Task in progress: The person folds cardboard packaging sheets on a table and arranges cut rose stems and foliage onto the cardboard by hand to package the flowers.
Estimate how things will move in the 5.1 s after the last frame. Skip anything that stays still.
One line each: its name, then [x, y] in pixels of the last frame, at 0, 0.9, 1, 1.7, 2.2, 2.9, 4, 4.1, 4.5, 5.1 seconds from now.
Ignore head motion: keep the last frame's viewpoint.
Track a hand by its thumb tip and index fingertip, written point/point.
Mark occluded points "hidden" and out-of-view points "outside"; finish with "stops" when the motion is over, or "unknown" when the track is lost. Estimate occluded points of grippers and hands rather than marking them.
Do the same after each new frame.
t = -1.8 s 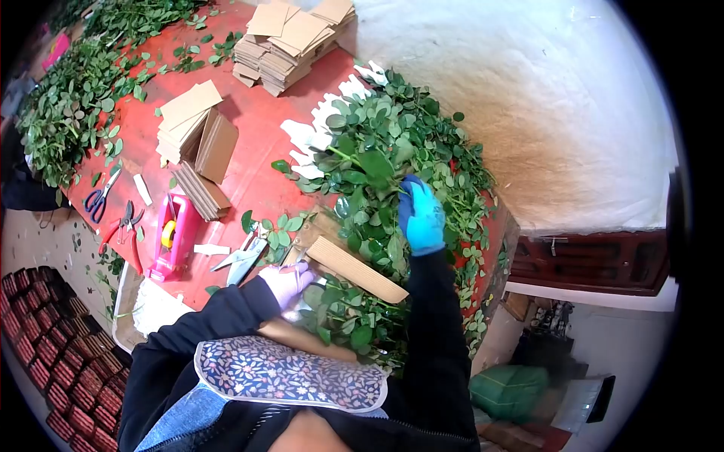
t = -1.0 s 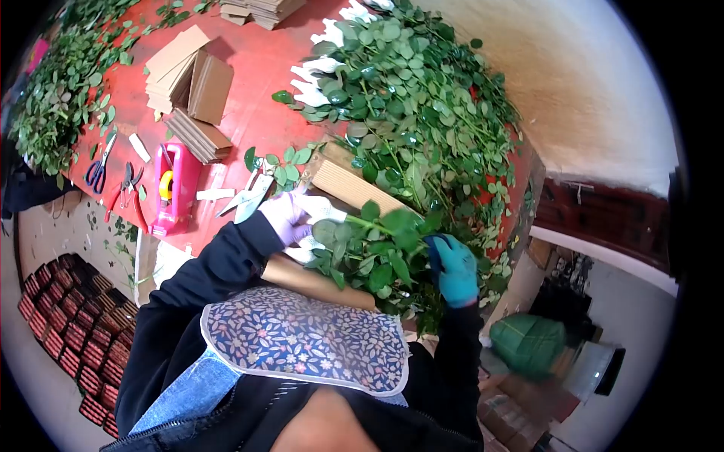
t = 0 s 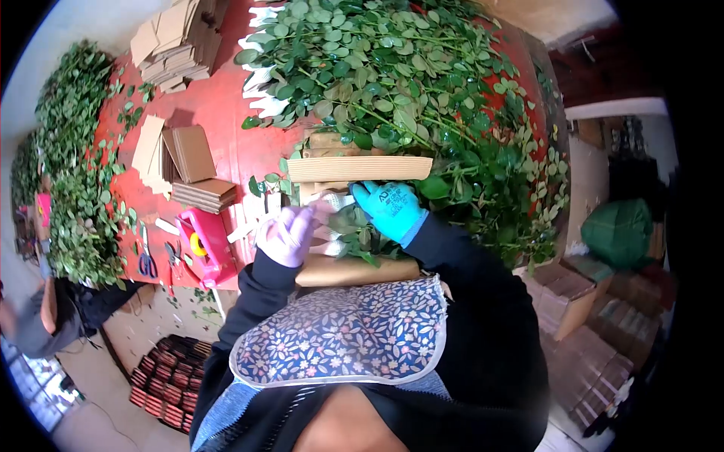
leafy rose stem: [424, 203] [424, 208] [425, 208] [417, 205] [418, 209] [414, 202] [411, 204] [412, 203] [398, 198] [398, 198]
white mesh bud sleeve: hidden hidden hidden hidden [326, 231] [326, 231] [326, 231] [326, 231] [322, 234] [284, 238]
left hand: [311, 223]/[311, 209] [320, 226]/[315, 207] [319, 224]/[315, 211] [308, 202]/[308, 195] [249, 201]/[253, 199] [306, 222]/[302, 216] [254, 230]/[251, 235] [277, 236]/[275, 245] [313, 234]/[305, 238] [275, 248]/[269, 252]
right hand: [372, 199]/[359, 180] [367, 206]/[357, 187] [368, 206]/[356, 187] [367, 206]/[355, 190] [365, 201]/[355, 181] [365, 213]/[359, 196] [364, 210]/[366, 201] [364, 223]/[364, 208] [369, 227]/[367, 218] [364, 227]/[372, 220]

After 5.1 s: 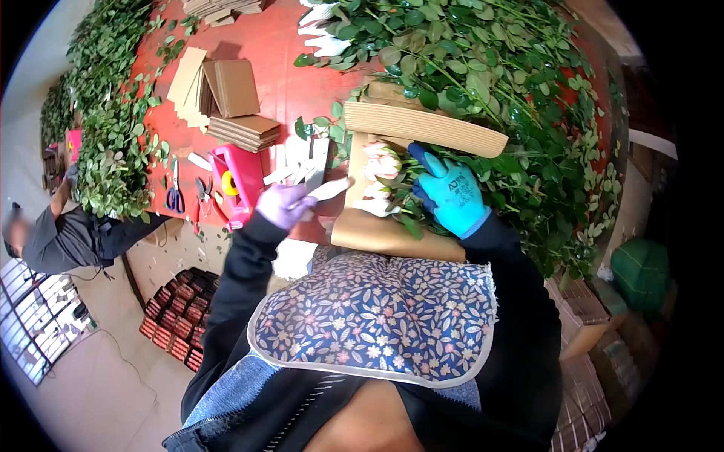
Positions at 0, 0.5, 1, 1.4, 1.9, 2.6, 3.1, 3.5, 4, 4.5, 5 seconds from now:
leafy rose stem: [464, 183] [464, 183] [464, 183] [464, 183] [464, 183] [464, 183] [475, 175] [473, 180] [471, 192] [468, 210] hidden
white mesh bud sleeve: [328, 190] [282, 176] hidden hidden hidden hidden hidden hidden hidden hidden hidden
white mesh bud sleeve: [373, 207] [373, 207] [373, 209] [380, 208] [270, 255] hidden hidden hidden hidden hidden hidden
left hand: [315, 198]/[308, 202] [275, 188]/[278, 170] [347, 215]/[340, 205] [358, 207]/[357, 203] [278, 257]/[274, 258] [370, 211]/[369, 204] [371, 209]/[382, 185] [371, 207]/[381, 190] [368, 209]/[378, 190] [368, 206]/[389, 173] [371, 212]/[385, 174]
right hand: [418, 193]/[428, 188] [427, 215]/[415, 185] [399, 216]/[405, 211] [399, 216]/[410, 215] [399, 219]/[408, 216] [397, 217]/[407, 210] [412, 180]/[421, 175] [413, 187]/[413, 182] [431, 187]/[425, 173] [423, 195]/[417, 185] [410, 157]/[400, 133]

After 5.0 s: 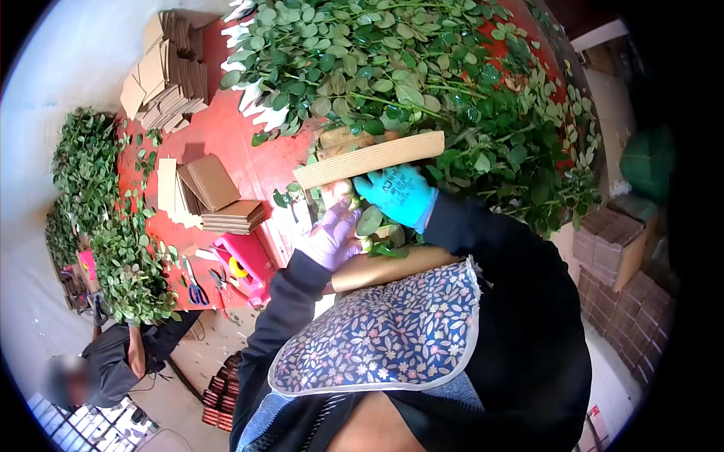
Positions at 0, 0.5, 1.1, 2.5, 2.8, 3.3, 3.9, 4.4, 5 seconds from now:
large corrugated cardboard sheet: [391, 267] [391, 267] [391, 267] [391, 267] [391, 267] [391, 267] [391, 267] [391, 267] [361, 250]
left hand: [360, 249]/[357, 212] [357, 231]/[357, 201] [352, 230]/[357, 205] [349, 231]/[354, 207] [353, 233]/[357, 210] [311, 230]/[318, 217] [342, 232]/[348, 217] [352, 220]/[349, 199] [333, 195]/[330, 179]
right hand: [372, 188]/[355, 171] [371, 185]/[357, 169] [388, 197]/[369, 178] [390, 204]/[374, 179] [374, 209]/[355, 190] [360, 202]/[344, 182] [358, 194]/[374, 188] [366, 193]/[370, 188] [433, 250]/[407, 228]

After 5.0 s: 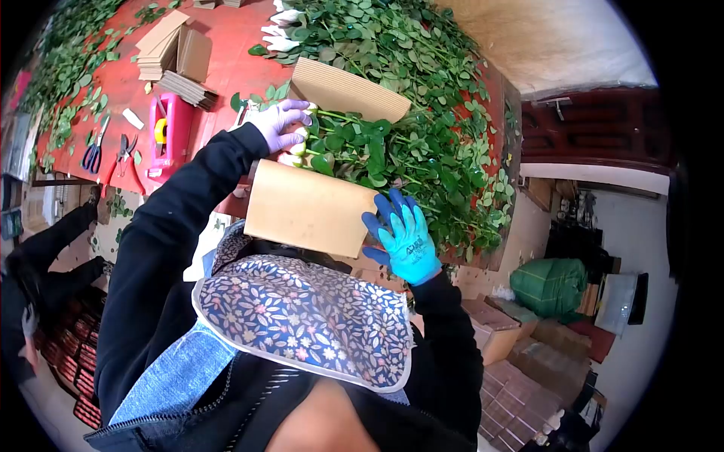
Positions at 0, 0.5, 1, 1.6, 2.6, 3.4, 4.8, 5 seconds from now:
large corrugated cardboard sheet: [311, 210] [349, 149] [357, 180] [372, 188] stops
small cardboard rectangle: hidden hidden hidden [178, 94] [320, 180] [305, 184] [343, 168] [353, 172]
left hand: [299, 139]/[307, 123] [288, 118]/[291, 108] [328, 193]/[339, 177] [199, 85]/[161, 68] [306, 180]/[301, 174] [299, 170]/[282, 164] [329, 180]/[343, 143] [324, 184]/[338, 140]
right hand: [372, 244]/[366, 214] [416, 141]/[415, 135] [371, 196]/[368, 168] [333, 173]/[335, 146] [365, 187]/[355, 169] [316, 202]/[320, 156] [330, 189]/[350, 149] [332, 233]/[345, 202]

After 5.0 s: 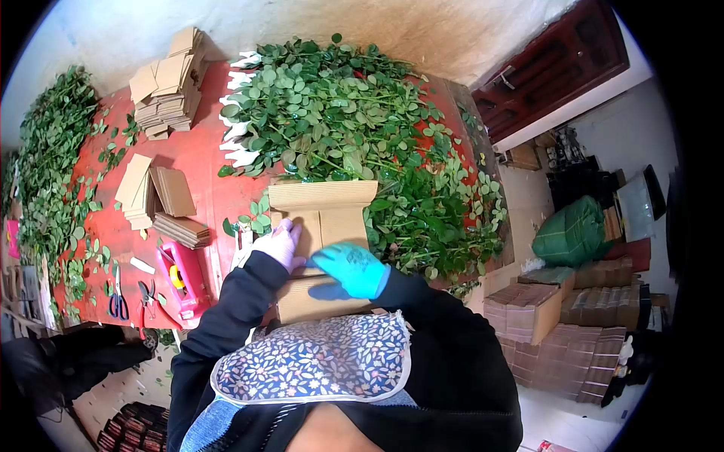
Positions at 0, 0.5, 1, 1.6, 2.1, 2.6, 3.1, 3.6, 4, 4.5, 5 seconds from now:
leafy rose stem: hidden hidden [301, 127] [342, 180] [327, 190] stops
leafy rose stem: hidden hidden hidden hidden [292, 100] [311, 100] [319, 77] [343, 96] [336, 113] [350, 272] [353, 273]
left hand: [302, 262]/[296, 226] [304, 278]/[292, 244] [302, 281]/[296, 234] [298, 282]/[297, 241] [302, 284]/[298, 244] [303, 282]/[300, 243] [303, 280]/[300, 245] [305, 282]/[298, 250] [304, 277]/[300, 243] [283, 264]/[290, 249] [293, 285]/[292, 245]
right hand: [316, 291]/[316, 265] [322, 249]/[310, 228] [269, 124]/[273, 122] [321, 173]/[316, 169] [290, 108]/[289, 98] [313, 107]/[314, 101] [327, 87]/[327, 78] [348, 103]/[347, 97] [369, 126]/[359, 113] [370, 280]/[361, 275] [378, 229]/[361, 212]

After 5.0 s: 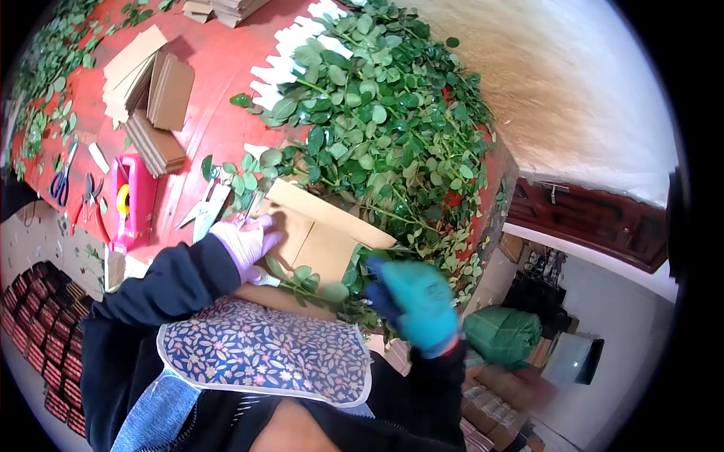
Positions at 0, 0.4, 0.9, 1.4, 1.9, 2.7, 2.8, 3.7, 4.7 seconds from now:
leafy rose stem: [396, 96] [390, 108] [499, 135] [371, 284] [334, 285] [342, 291] stops
leafy rose stem: hidden hidden hidden hidden hidden hidden hidden [357, 213] [356, 278]
left hand: [257, 277]/[277, 234] [258, 277]/[278, 236] [257, 279]/[281, 232] [257, 277]/[282, 208] [256, 273]/[285, 235] [258, 283]/[271, 252] [260, 285]/[271, 258] [259, 284]/[272, 260] [272, 265]/[285, 250]
right hand: [378, 289]/[376, 267] [387, 116]/[392, 104] [488, 156]/[495, 143] [396, 296]/[390, 283] [356, 296]/[349, 283] [382, 210]/[380, 192] [373, 206]/[368, 192] [395, 244]/[400, 221] [375, 296]/[379, 292]

